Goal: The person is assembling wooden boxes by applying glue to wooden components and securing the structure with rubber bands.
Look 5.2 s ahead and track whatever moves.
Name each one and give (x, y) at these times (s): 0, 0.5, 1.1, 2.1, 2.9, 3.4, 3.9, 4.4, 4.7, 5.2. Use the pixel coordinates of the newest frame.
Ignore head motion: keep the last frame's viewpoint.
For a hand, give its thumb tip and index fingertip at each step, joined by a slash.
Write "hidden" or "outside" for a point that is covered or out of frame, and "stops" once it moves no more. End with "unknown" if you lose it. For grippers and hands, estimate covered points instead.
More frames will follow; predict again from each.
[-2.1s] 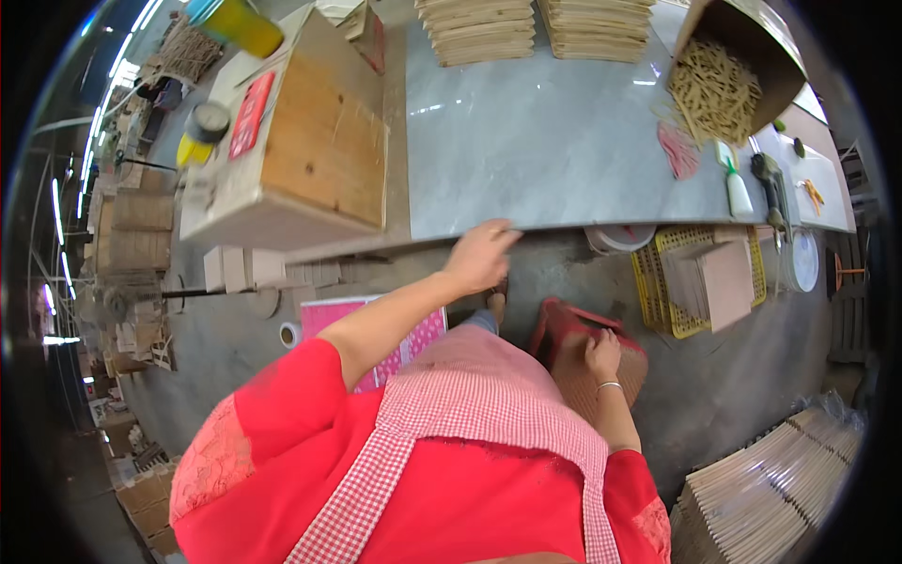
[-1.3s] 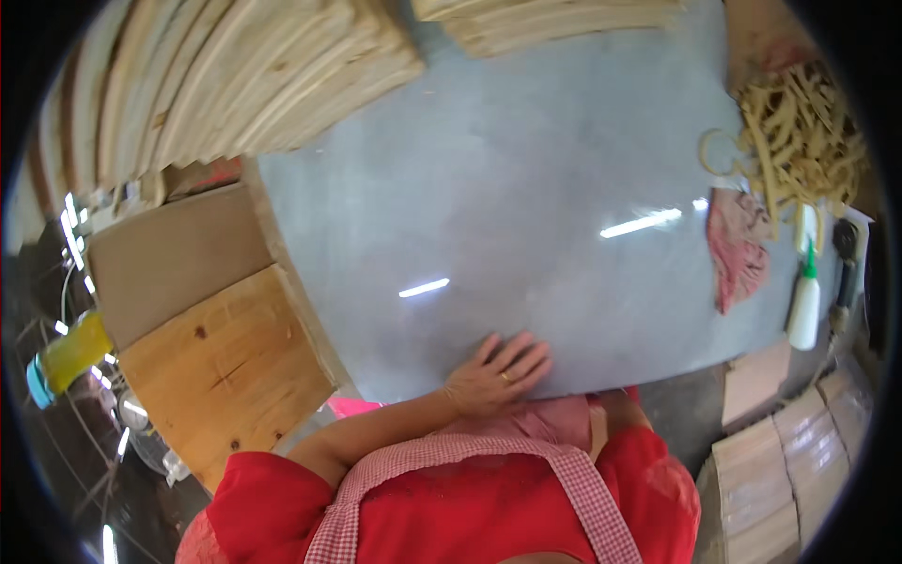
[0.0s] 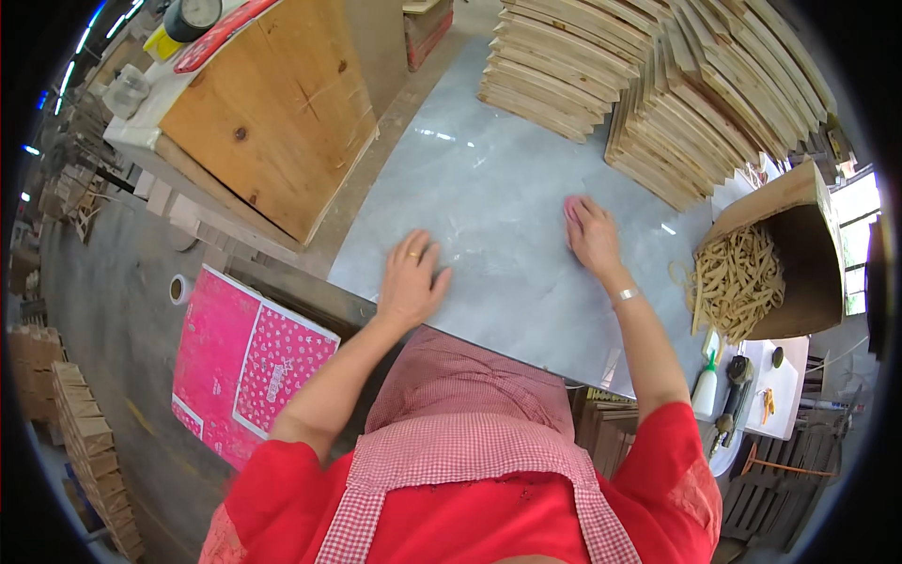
pink rag: (574, 210) (453, 120) (653, 334) (692, 361) stops
wooden panel with small knots: hidden hidden (773, 27) (748, 2) (683, 297) (513, 287) (501, 280) (456, 266) (493, 297) (501, 304)
wooden panel with large knot: hidden hidden hidden hidden hidden hidden hidden (589, 408) (589, 408) (619, 327)
left hand: (442, 271)/(434, 245) (447, 273)/(437, 246) (430, 257)/(422, 239) (439, 273)/(428, 251) (524, 300)/(563, 279) (408, 319)/(414, 308) (432, 360)/(426, 343) (383, 387)/(354, 353) (423, 391)/(429, 379) (430, 385)/(452, 372)
right hand: (572, 217)/(573, 205) (452, 127)/(450, 125) (650, 341)/(652, 329) (773, 39)/(787, 44) (516, 484)/(542, 475) (576, 311)/(583, 290) (569, 198)/(574, 196) (598, 125)/(614, 103) (616, 212)/(623, 189) (618, 296)/(624, 284)

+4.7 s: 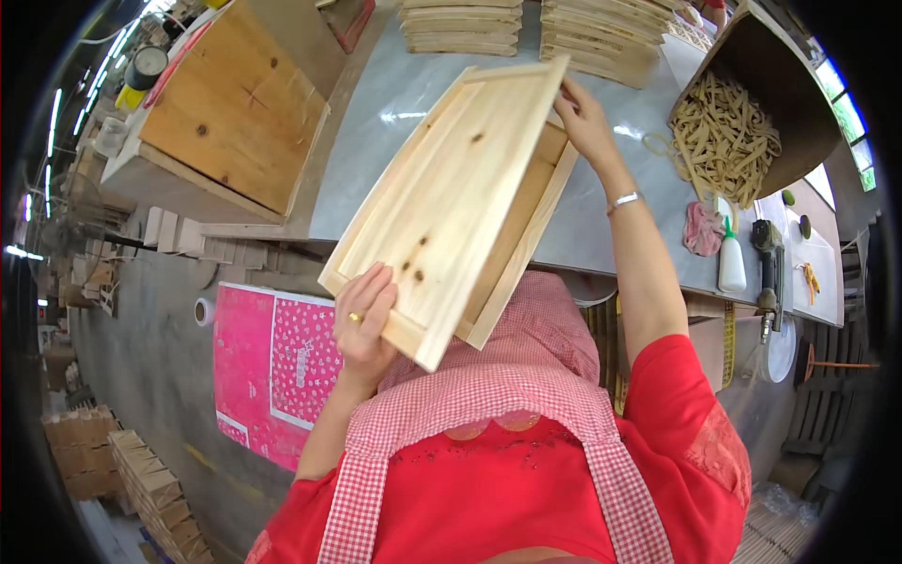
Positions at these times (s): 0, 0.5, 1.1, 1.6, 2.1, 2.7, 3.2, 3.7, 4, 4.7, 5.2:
wooden panel with small knots: (451, 204) (463, 210) hidden hidden (529, 211) stops
wooden panel with large knot: (524, 233) (563, 172) (463, 162) (501, 152) (487, 144) (498, 154) (489, 159) (488, 148) (488, 143) (494, 124) (459, 147)
left hand: (395, 304)/(392, 285) (421, 313)/(437, 292) (382, 220)/(387, 205) (404, 240)/(407, 251) (395, 263)/(377, 249) (407, 261)/(388, 245) (408, 270)/(395, 253) (406, 268)/(398, 263) outside unknown
right hand: (553, 96)/(555, 75) (596, 182)/(600, 170) (608, 176)/(612, 160) (594, 111)/(600, 99) (528, 105)/(538, 100) (540, 108)/(550, 104) (535, 118)/(545, 112) (549, 125)/(545, 106) (539, 121)/(539, 115) (546, 126)/(544, 118) (555, 118)/(553, 112)

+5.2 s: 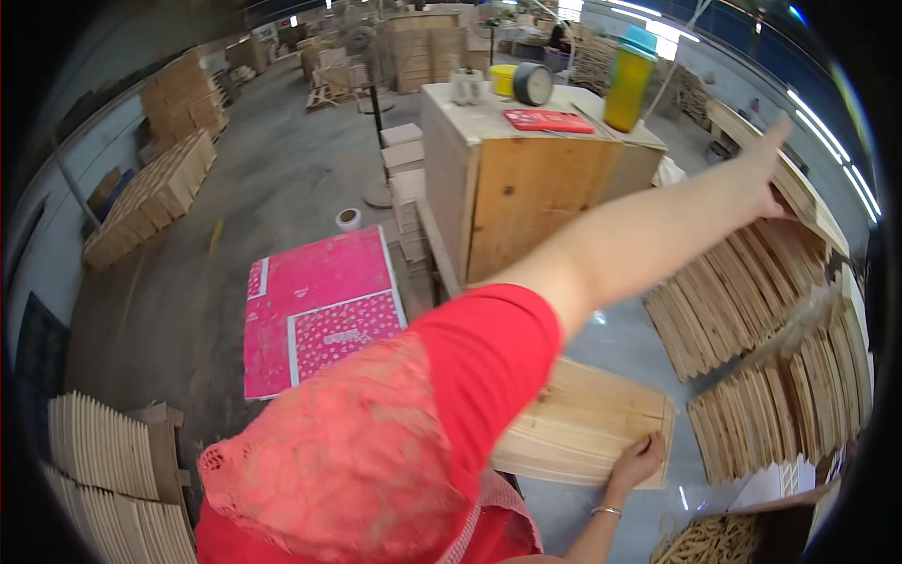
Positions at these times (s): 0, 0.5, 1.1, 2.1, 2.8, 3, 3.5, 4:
wooden panel with large knot: (581, 420) (533, 427) (542, 462) stops
knotty wooden panel with cross brace: (782, 169) (722, 204) (525, 390) (542, 361) (529, 376) hidden hidden hidden
pale wooden panel with cross brace: hidden hidden hidden (511, 417) (495, 427) (534, 327) (529, 408) (530, 416)
left hand: (783, 121)/(792, 149) (655, 205)/(673, 184) (429, 375)/(452, 368) (417, 352)/(430, 333) (441, 382)/(461, 373) (474, 307)/(480, 285) (461, 344)/(473, 343) (422, 292)/(443, 278)
right hand: (647, 440)/(651, 434) (650, 435)/(654, 431) (679, 488)/(691, 480) (660, 393)/(672, 379) (592, 494)/(608, 487) (591, 493)/(609, 485) (636, 489)/(651, 486) (686, 517)/(704, 508)

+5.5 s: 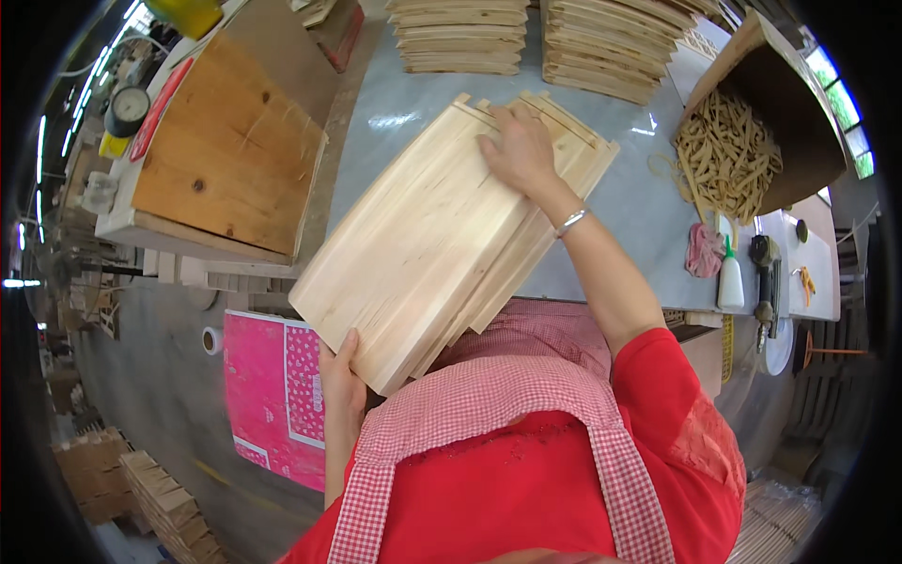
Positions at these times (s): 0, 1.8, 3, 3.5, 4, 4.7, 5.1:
white glue bottle with green nozzle: (730, 281) (730, 281) (730, 281) (730, 281) (730, 281) (724, 224) (605, 117)
pale wooden panel with cross brace: (416, 240) (419, 229) (415, 226) (425, 220) (434, 223) stops
left hand: (352, 331)/(340, 315) (351, 305)/(351, 295) (350, 307)/(342, 297) (458, 191)/(457, 160) (460, 184)/(466, 161) (470, 185)/(476, 160) (472, 189)/(477, 164)
right hand: (484, 137)/(496, 111) (501, 136)/(523, 127) (501, 137)/(511, 128) (505, 140)/(513, 127) (677, 210)/(690, 207) (720, 228)/(729, 235) (600, 112)/(624, 115)

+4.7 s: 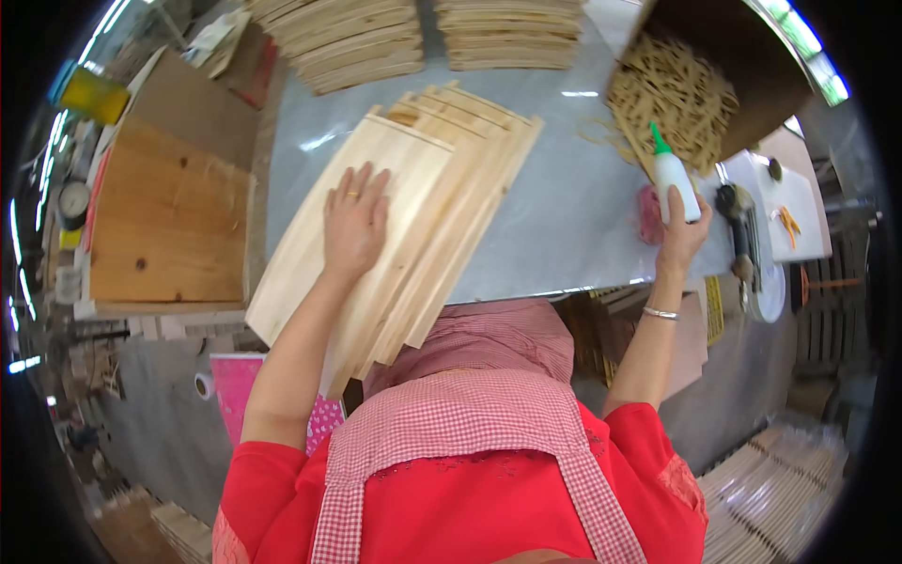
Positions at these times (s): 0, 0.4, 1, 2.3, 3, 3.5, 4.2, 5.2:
white glue bottle with green nozzle: (674, 180) (515, 93) (552, 112) (514, 108) (519, 130) (419, 108) (523, 142) (519, 185)
left hand: (382, 202)/(384, 175) (383, 206)/(384, 179) (385, 205)/(386, 178) (384, 205)/(387, 178) (386, 205)/(386, 179) (393, 202)/(393, 175) (421, 190)/(420, 181) (385, 197)/(385, 172)
right hand: (670, 186)/(685, 191) (508, 90)/(541, 85) (551, 113)/(576, 98) (515, 99)/(542, 101) (520, 127)/(548, 116) (415, 102)/(451, 87) (530, 128)/(559, 107) (533, 175)/(545, 177)

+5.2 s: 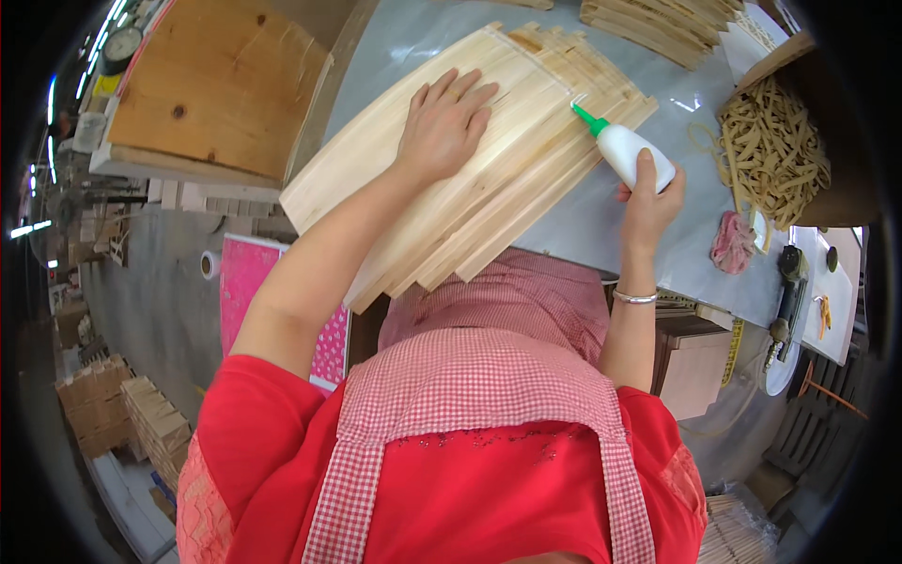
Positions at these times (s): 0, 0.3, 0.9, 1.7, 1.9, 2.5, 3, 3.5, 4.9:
white glue bottle with green nozzle: (631, 155) (580, 194) (433, 312) (668, 170) (663, 151) (565, 234) (483, 294) (661, 187) (517, 289)
right hand: (645, 151)/(652, 159) (593, 189)/(607, 188) (438, 311)/(455, 281) (679, 173)/(682, 179) (672, 149)/(678, 161) (573, 234)/(596, 222) (477, 300)/(503, 271) (676, 189)/(674, 194) (516, 293)/(541, 272)

